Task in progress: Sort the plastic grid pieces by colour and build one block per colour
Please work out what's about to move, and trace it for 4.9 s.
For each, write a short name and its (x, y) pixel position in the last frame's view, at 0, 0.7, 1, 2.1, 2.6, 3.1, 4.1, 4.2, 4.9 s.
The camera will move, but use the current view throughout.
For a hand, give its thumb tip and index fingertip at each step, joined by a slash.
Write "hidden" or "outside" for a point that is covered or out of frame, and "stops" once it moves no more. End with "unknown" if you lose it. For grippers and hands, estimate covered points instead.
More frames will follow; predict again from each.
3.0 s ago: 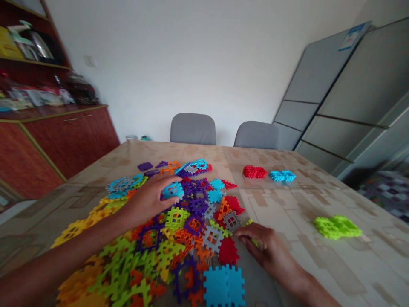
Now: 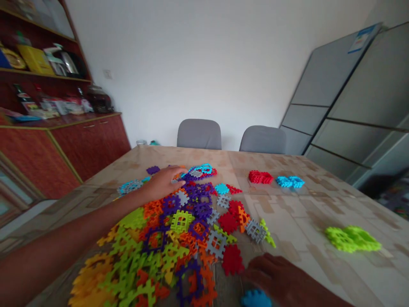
stack of solid blue square pieces: (256, 299) hidden hidden hidden hidden outside outside (260, 304) (260, 300)
solid blue square piece: hidden hidden (193, 194) (198, 203) (199, 200) (199, 229) (259, 298) hidden hidden
blue open frame piece: (205, 168) (205, 168) (206, 167) (210, 180) stops
left hand: (186, 182)/(189, 175) (207, 178)/(208, 177) (200, 176)/(201, 177) (198, 209)/(203, 196) (199, 207)/(197, 199) (193, 240)/(208, 216) (249, 291)/(250, 259) (218, 215)/(224, 209) (226, 189)/(226, 182)
right hand: (252, 298)/(235, 277) (216, 177)/(215, 170) (204, 170)/(204, 166) (218, 193)/(211, 189) (242, 248)/(230, 237) outside/(233, 285) outside/(257, 269) outside/(242, 280) outside/(248, 267)

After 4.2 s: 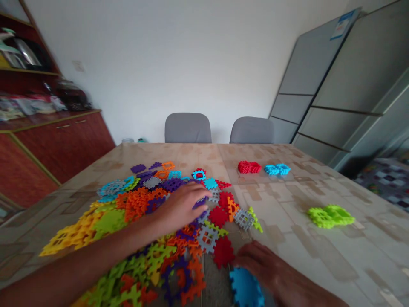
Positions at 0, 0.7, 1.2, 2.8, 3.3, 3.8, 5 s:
stack of solid blue square pieces: (246, 287) (246, 284) (246, 284) (241, 281) hidden hidden (254, 275)
left hand: (206, 208)/(212, 201) (216, 182)/(216, 175) (216, 187)/(217, 180) (179, 177)/(180, 173) unknown
right hand: outside/(229, 268) outside/(235, 255) (253, 267)/(241, 242) (239, 296)/(222, 270) unknown

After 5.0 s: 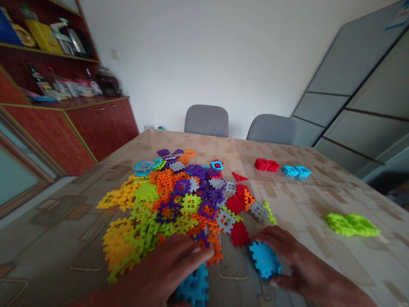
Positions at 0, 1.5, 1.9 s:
left hand: (188, 305)/(213, 252) outside/(193, 259) outside/(203, 260)

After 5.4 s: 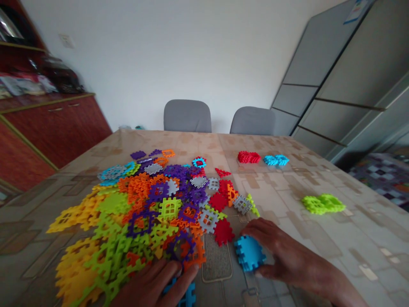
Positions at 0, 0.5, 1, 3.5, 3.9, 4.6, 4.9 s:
stack of solid blue square pieces: (249, 253) (251, 255) (283, 177) (277, 167) stops
stack of blue lattice pieces: hidden hidden (214, 232) (259, 181) (257, 171) (268, 159) (273, 153)
right hand: (258, 277)/(241, 246) (256, 284)/(242, 247) (282, 185)/(278, 177) (274, 163)/(277, 160) (257, 165)/(257, 168) unknown

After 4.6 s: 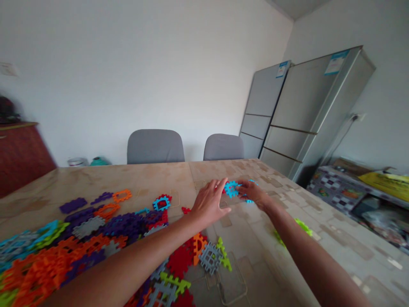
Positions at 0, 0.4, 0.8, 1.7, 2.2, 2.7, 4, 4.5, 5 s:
stack of blue lattice pieces: (238, 187) (242, 179) (241, 184) (236, 184) (243, 181) (239, 183) (242, 187) stops
left hand: (226, 208)/(228, 180) (190, 218)/(204, 195) (167, 229)/(184, 208) (145, 251)/(160, 229) (146, 254)/(162, 229) (145, 257)/(159, 234) (102, 275)/(121, 249) unknown

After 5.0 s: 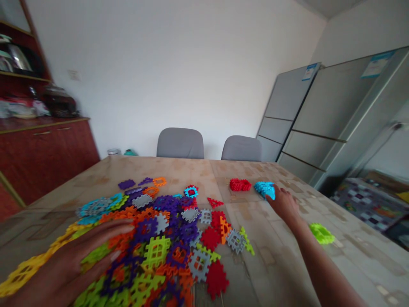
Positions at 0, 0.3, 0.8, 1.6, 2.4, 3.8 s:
right hand: (265, 196)/(268, 188) (236, 242)/(231, 226) (208, 284)/(192, 278) (217, 260)/(209, 240) (208, 279)/(195, 262) (202, 236)/(191, 236)

